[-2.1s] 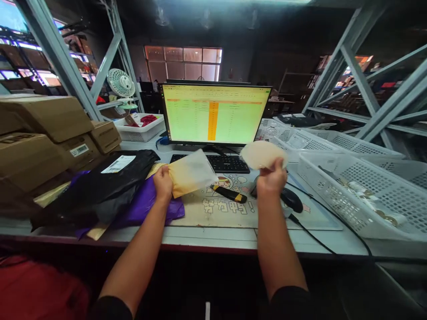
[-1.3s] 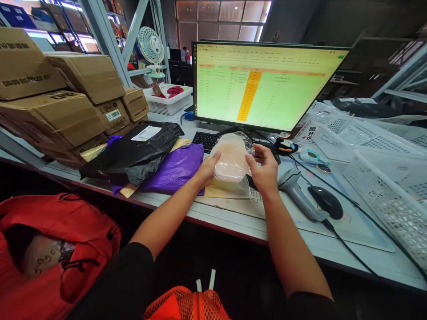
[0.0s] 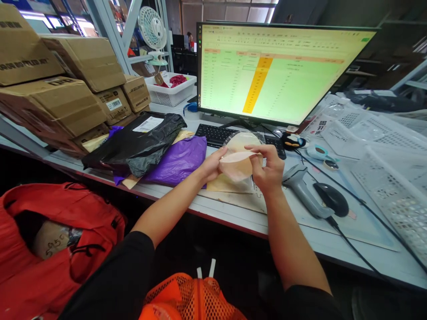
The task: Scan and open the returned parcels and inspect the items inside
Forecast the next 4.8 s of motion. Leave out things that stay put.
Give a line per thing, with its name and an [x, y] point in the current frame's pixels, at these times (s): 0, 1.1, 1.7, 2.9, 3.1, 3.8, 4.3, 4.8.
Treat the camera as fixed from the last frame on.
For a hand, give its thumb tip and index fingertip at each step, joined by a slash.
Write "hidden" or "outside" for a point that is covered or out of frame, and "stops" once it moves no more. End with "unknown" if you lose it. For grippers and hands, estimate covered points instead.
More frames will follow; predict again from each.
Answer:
beige silicone pads in clear plastic: [238, 158] [228, 151] [229, 149] [238, 175] [250, 182] [249, 182] [249, 181] [231, 163]
left hand: [225, 147]/[234, 148] [207, 137]/[217, 136] [219, 138]/[223, 138] [229, 157]/[231, 144] [234, 170]/[238, 148] [242, 202]/[249, 153] [239, 170]/[240, 156] [228, 147]/[224, 145]
right hand: [254, 152]/[254, 151] [236, 159]/[241, 151] [238, 159]/[242, 148] [239, 163]/[240, 151] [248, 170]/[245, 157] [245, 171]/[245, 161] [246, 169]/[249, 159] [239, 164]/[239, 166]

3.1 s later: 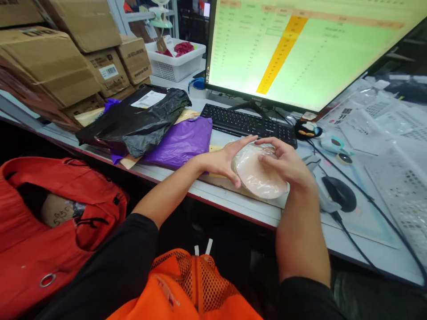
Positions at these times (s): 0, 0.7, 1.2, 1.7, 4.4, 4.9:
beige silicone pads in clear plastic: [260, 171] [258, 171] [257, 170] [240, 149] hidden hidden
frosted zip pouch with yellow bottom: [220, 169] [220, 169] [220, 169] [220, 169] [238, 174] [230, 215]
left hand: [245, 157]/[251, 131] [248, 191]/[262, 138] [247, 157]/[250, 141] [239, 130]/[233, 128] [252, 154]/[257, 157] [257, 171]/[250, 167]
right hand: [258, 157]/[256, 143] [254, 159]/[256, 147] [256, 157]/[260, 146] [248, 150]/[247, 153] unknown

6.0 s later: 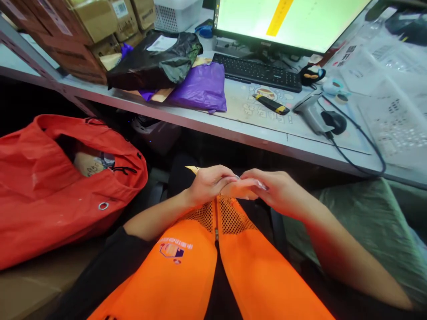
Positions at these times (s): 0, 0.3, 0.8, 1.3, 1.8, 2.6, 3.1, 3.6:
beige silicone pads in clear plastic: [240, 188] [243, 180] [231, 160] [249, 181] [250, 167] [260, 169] [254, 167] [252, 182]
frosted zip pouch with yellow bottom: [230, 189] [234, 187] [232, 164] [249, 182] [251, 169] [260, 167] [255, 164] [252, 180]
left hand: [236, 178]/[236, 178] [234, 179]/[232, 169] [227, 153]/[218, 142] [234, 173]/[239, 170] [239, 180]/[244, 153] [232, 158]/[248, 146] [235, 154]/[242, 144] [268, 162]/[263, 163]
right hand: [250, 182]/[242, 181] [248, 176]/[254, 173] [254, 173]/[254, 175] [265, 167]/[262, 168] [268, 164]/[266, 164] [284, 170]/[284, 167] [286, 157]/[284, 159] [269, 164]/[266, 166]

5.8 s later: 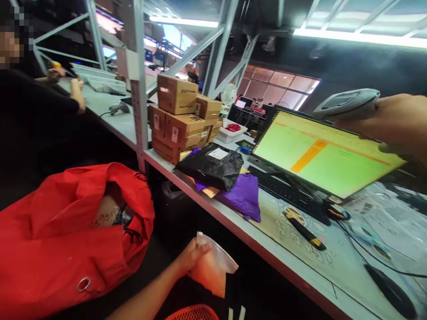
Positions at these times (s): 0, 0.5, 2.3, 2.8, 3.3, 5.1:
beige silicone pads in clear plastic: [211, 269] [179, 254] hidden hidden hidden hidden
frosted zip pouch with yellow bottom: [213, 265] [182, 249] hidden hidden [174, 230] [206, 280]
gray barcode scanner: hidden [193, 130] [173, 155] outside [385, 234] [319, 247]
left hand: [211, 244]/[211, 252] [178, 231]/[182, 239] unknown

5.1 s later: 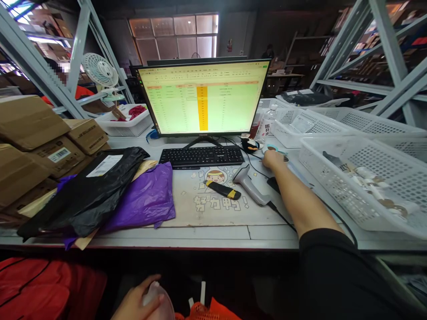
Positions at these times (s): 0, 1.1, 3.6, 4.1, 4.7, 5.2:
frosted zip pouch with yellow bottom: [159, 304] outside hidden hidden hidden hidden
gray barcode scanner: [248, 182] [240, 176] [237, 179] stops
purple mailer parcel: [145, 197] [145, 197] [145, 197] [145, 197] [145, 197] [116, 176]
left hand: [159, 292]/[160, 276] [152, 309]/[158, 285] [137, 222]/[142, 208] [131, 213]/[126, 196] [149, 222]/[149, 196] [85, 188]/[96, 186]

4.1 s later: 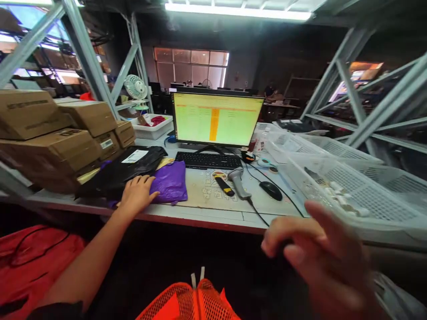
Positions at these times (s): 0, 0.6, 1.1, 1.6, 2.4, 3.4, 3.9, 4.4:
gray barcode scanner: [238, 183] [238, 183] [236, 179] [235, 172] [238, 176] [224, 174] stops
purple mailer parcel: [167, 182] [167, 182] [155, 161] [177, 172] [179, 185] [178, 181] [192, 192] [191, 191]
black and yellow utility knife: [223, 185] [223, 185] [223, 185] [223, 185] [223, 185] [223, 185] [230, 167] [209, 185]
left hand: [157, 191]/[154, 179] [168, 201]/[170, 182] [134, 166]/[139, 166] [154, 165]/[159, 167] [163, 182]/[163, 182] [159, 178]/[162, 180] [187, 209]/[199, 203] [186, 211]/[198, 208]

